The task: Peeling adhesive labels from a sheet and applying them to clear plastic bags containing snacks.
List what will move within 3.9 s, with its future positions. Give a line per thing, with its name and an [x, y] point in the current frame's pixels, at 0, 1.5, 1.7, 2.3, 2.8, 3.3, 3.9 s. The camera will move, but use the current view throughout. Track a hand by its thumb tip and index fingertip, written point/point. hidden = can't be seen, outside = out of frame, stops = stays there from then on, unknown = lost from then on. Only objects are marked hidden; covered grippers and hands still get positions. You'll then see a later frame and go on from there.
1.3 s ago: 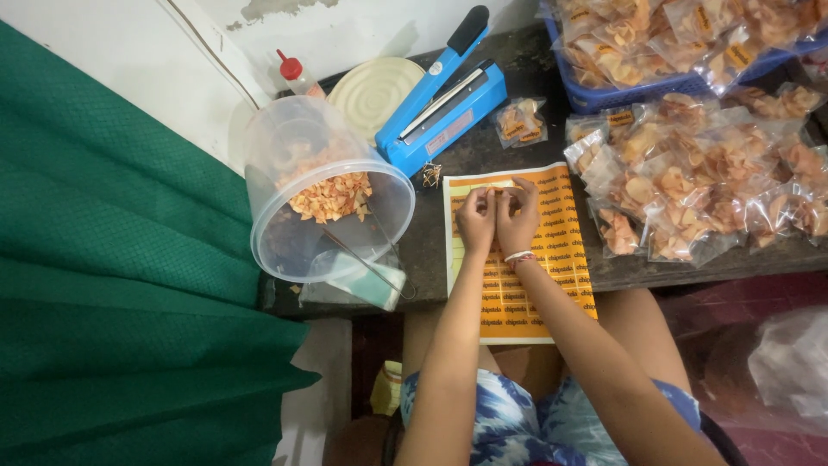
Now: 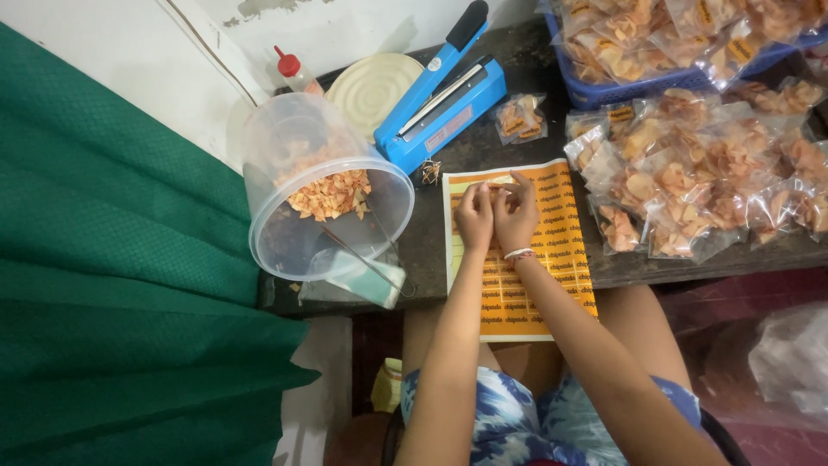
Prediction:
left hand: [485, 185]/[492, 186] [475, 190]/[488, 204] [475, 190]/[486, 210] [481, 188]/[490, 210] [480, 189]/[495, 202] stops
right hand: [501, 191]/[511, 173] [491, 189]/[499, 191] [493, 190]/[500, 191] [496, 189]/[504, 192] [496, 188]/[506, 190] [488, 190]/[502, 190] [502, 188]/[508, 186]

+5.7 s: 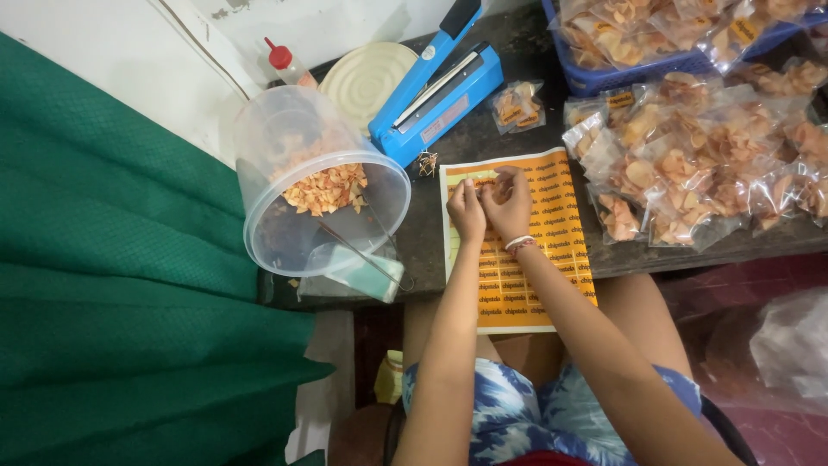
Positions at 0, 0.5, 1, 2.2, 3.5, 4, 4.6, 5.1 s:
left hand: [467, 180]/[478, 200] [470, 179]/[480, 203] [469, 179]/[480, 202] [477, 178]/[492, 188] [475, 178]/[485, 201] [468, 178]/[483, 194] [483, 180]/[485, 178] [480, 180]/[486, 183]

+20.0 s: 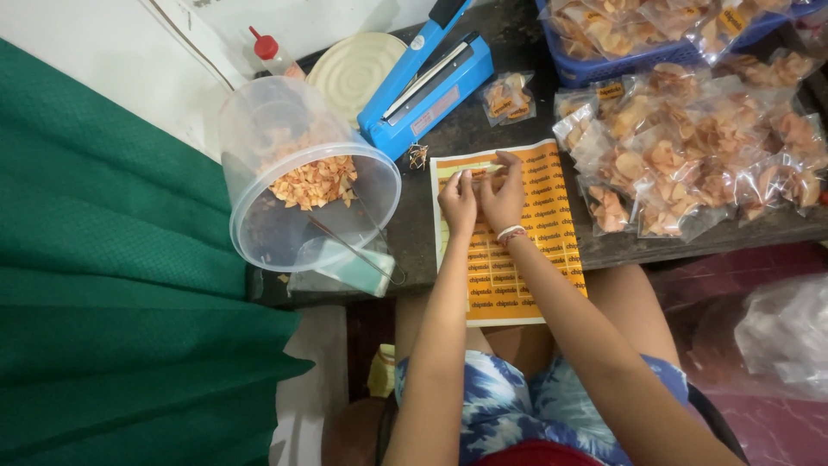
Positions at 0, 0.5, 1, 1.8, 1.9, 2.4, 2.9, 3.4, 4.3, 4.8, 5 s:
left hand: [465, 173]/[474, 173] [469, 172]/[478, 176] [475, 172]/[482, 179] [472, 173]/[480, 188] [470, 175]/[477, 190] [469, 176]/[479, 187] [473, 173]/[479, 179] [483, 172]/[481, 177] [469, 171]/[477, 176] [475, 171]/[481, 174] [476, 170]/[483, 174]

